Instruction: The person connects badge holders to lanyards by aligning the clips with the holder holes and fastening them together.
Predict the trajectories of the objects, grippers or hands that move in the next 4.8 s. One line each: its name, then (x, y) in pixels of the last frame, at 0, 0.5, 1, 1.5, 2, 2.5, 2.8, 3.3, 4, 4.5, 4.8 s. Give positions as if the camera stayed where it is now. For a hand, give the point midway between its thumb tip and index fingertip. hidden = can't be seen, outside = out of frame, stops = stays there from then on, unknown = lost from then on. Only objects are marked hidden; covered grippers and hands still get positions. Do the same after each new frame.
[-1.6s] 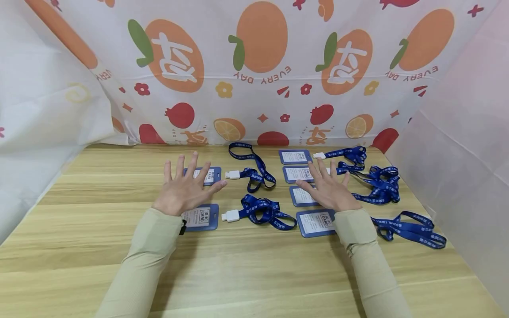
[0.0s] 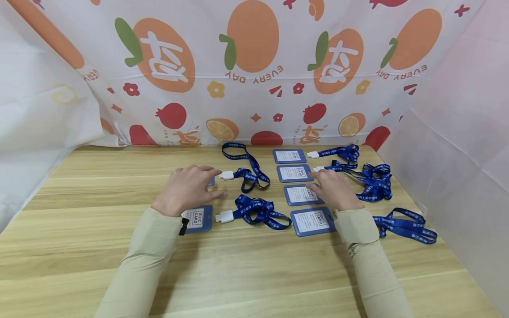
left hand: (209, 185) (215, 188) (226, 193) (238, 196) (244, 201) (253, 204) (259, 205) (265, 211) (277, 213) (285, 214) (287, 217)
right hand: (295, 181) (298, 184) (300, 185) (303, 186) (306, 188) (309, 190) (311, 191) (312, 193) (316, 195) (322, 198) (322, 202)

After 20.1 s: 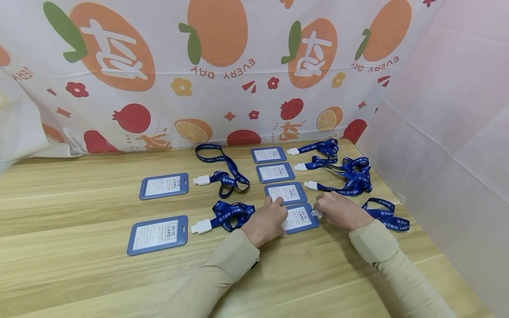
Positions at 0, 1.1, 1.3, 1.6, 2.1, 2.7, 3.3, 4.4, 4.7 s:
left hand: (272, 231) (272, 230) (272, 230) (272, 230) (272, 230) (273, 231) (273, 227) (276, 203) (274, 202)
right hand: (306, 212) (305, 211) (305, 212) (305, 212) (305, 213) (307, 212) (306, 213) (302, 195) (300, 193)

